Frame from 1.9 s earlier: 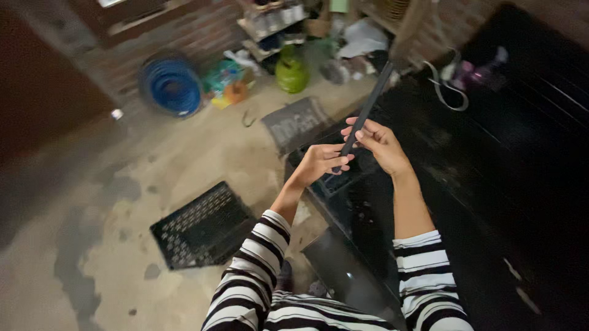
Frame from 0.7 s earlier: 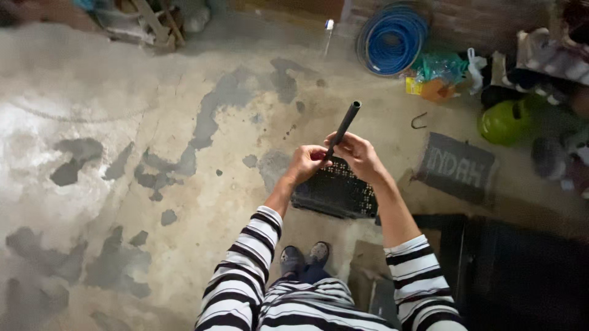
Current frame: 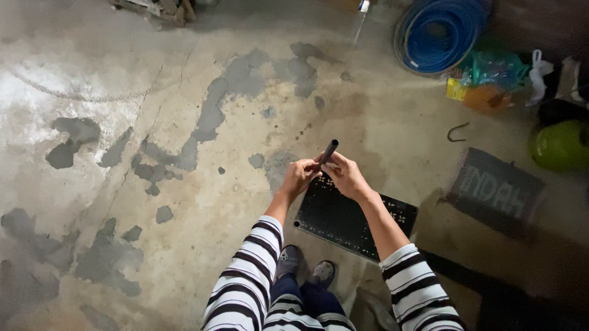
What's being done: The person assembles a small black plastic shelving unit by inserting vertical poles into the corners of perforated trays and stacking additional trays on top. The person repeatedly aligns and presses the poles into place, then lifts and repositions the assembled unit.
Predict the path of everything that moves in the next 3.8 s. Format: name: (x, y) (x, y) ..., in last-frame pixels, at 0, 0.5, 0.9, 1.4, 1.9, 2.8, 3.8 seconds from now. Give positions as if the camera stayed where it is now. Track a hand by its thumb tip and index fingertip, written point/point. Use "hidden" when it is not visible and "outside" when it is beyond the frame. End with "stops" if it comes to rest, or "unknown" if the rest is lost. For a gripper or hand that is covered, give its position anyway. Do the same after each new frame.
black plastic pole: (328, 154) (324, 162) (328, 159) (325, 165) (321, 168) hidden (318, 173)
right hand: (323, 165)/(318, 159) (326, 168)/(321, 160) (325, 167)/(322, 160) (316, 171)/(316, 155) (331, 151)/(324, 166) (322, 154)/(323, 171) (332, 152)/(328, 170)

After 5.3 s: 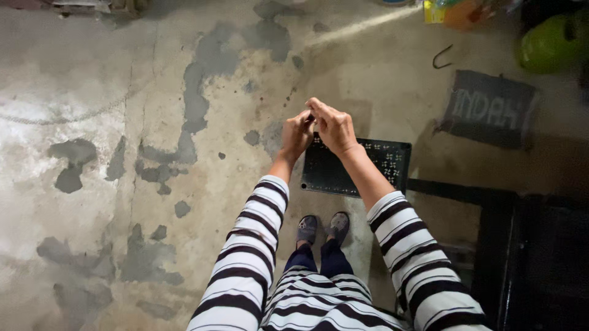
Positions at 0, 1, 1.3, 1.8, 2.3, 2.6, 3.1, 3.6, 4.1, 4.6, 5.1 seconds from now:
black plastic pole: (310, 119) (312, 98) stops
black plastic pole: hidden hidden hidden hidden outside outside (556, 189) (382, 157) (322, 150) (311, 152) (306, 157)
left hand: (313, 118)/(313, 112) (454, 178)/(477, 144) (545, 231)/(575, 222) (539, 236)/(543, 229) (575, 246)/(579, 237) outside (460, 200)/(464, 191) (350, 181)/(347, 174) (307, 171)/(297, 159) (307, 167)/(298, 157) (309, 164)/(301, 154)
right hand: (319, 111)/(313, 98) (462, 190)/(483, 169) (549, 247)/(564, 236) (559, 261)/(570, 252) outside outside (583, 190)/outside (377, 162)/(387, 155) (312, 157)/(314, 148) (302, 153)/(304, 145) (293, 160)/(293, 154)

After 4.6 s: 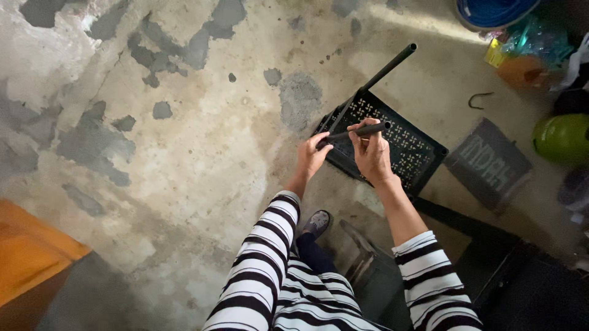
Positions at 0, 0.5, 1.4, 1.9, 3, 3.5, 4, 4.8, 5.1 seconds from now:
black plastic pole: (352, 134) (347, 136) (335, 141) stops
black plastic pole: hidden hidden hidden hidden hidden hidden (571, 319) outside (539, 218)
left hand: (331, 146)/(327, 132) (337, 144)/(334, 130) (335, 145)/(334, 137) (340, 153)/(335, 123) (523, 308)/(567, 309) (513, 285)/(526, 283) (540, 299)/(549, 296) (492, 244)/(493, 235) (458, 212)/(460, 205)
right hand: (352, 132)/(361, 124) (340, 135)/(345, 128) (363, 125)/(349, 142) (374, 140)/(351, 121) (524, 324)/(536, 303) outside/(537, 319) (532, 328)/(544, 328) outside (552, 225)/(559, 221)

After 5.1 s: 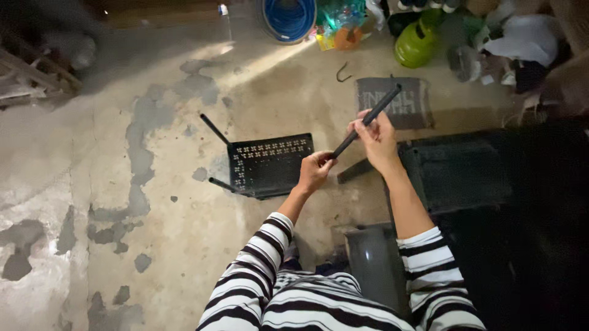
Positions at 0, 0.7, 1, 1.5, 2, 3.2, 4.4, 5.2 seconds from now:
black plastic pole: (365, 122) (325, 115) (321, 114) (311, 114) (306, 120) (307, 123) (313, 129) (313, 129)
left hand: (335, 160)/(335, 155) (312, 142)/(307, 124) (312, 140)/(310, 127) (310, 132)/(308, 126) (308, 132)/(308, 127) (309, 135)/(308, 129) (433, 179)/(445, 170) (451, 178)/(455, 169)
right hand: (357, 121)/(359, 116) (315, 112)/(318, 106) (312, 111)/(315, 107) (301, 111)/(304, 107) (313, 92)/(309, 112) (317, 97)/(311, 117) (465, 184)/(470, 176) (492, 175)/(495, 168)

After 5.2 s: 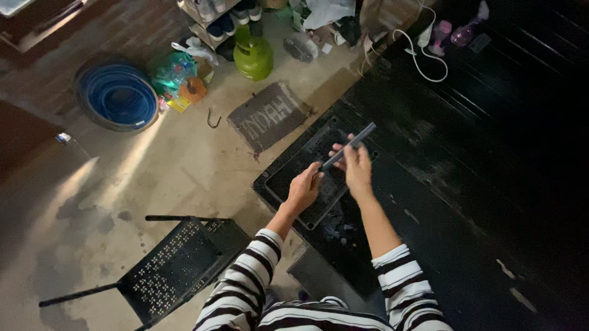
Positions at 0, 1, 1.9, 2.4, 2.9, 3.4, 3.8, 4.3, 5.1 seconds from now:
black plastic pole: (346, 148) (319, 148) (175, 216) (143, 255) (207, 237) (218, 228) (214, 232) (208, 244) (209, 244)
left hand: (322, 174)/(320, 163) (276, 189)/(273, 172) (179, 263)/(171, 255) (168, 275)/(162, 269) (211, 253)/(207, 246) (223, 246)/(212, 238) (216, 246)/(209, 239) stops
right hand: (350, 148)/(350, 139) (373, 127)/(360, 118) (140, 226)/(137, 216) (86, 291)/(87, 286) (169, 236)/(187, 246) (191, 213)/(203, 226) (185, 219)/(200, 230) (168, 246)/(185, 251) (170, 245)/(188, 250)

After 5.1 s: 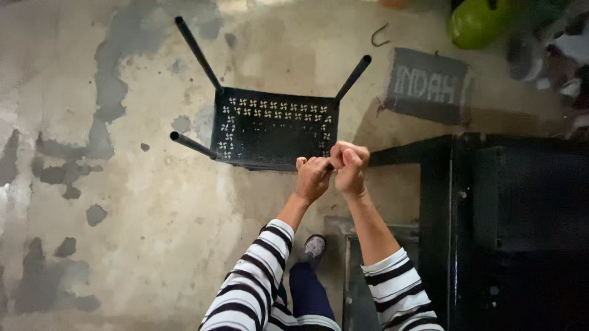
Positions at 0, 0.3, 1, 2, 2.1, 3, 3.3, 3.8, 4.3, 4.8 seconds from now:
black perforated plastic shelving unit: (275, 129) (275, 129) (275, 129) (275, 129) (275, 129) (275, 129) (275, 129) (291, 137) (287, 140) (274, 141)
black plastic pole: (199, 54) (199, 54) (199, 54) (199, 54) (199, 54) (199, 54) (199, 54) (199, 54) (232, 91) (236, 84)
black plastic pole: (192, 145) (192, 145) (192, 145) (192, 145) (192, 145) (192, 145) (207, 150) (227, 157) (217, 138) (199, 129)
black plastic pole: (353, 78) (353, 78) (353, 78) (353, 78) (353, 78) (353, 78) (353, 78) (353, 78) (350, 105) (338, 129)
black plastic pole: (335, 165) (349, 155) (347, 166) (339, 166) (337, 172) (349, 170) (349, 170) (349, 175) (336, 185) (308, 199)
left hand: (332, 169)/(333, 162) (334, 167)/(333, 161) (331, 173)/(332, 167) (330, 173)/(333, 169) (332, 172)/(333, 168) (289, 175)/(281, 149) (236, 184)/(202, 150) (241, 158)/(223, 147) (233, 135)/(204, 121) (220, 133)/(180, 111)
right hand: (349, 147)/(343, 164) (333, 157)/(341, 163) (341, 147)/(341, 166) (363, 147)/(356, 166) (361, 148)/(354, 167) (444, 173)/(384, 138) (480, 180)/(419, 139) (374, 189)/(365, 173) (347, 201)/(341, 190) (306, 225)/(303, 201)

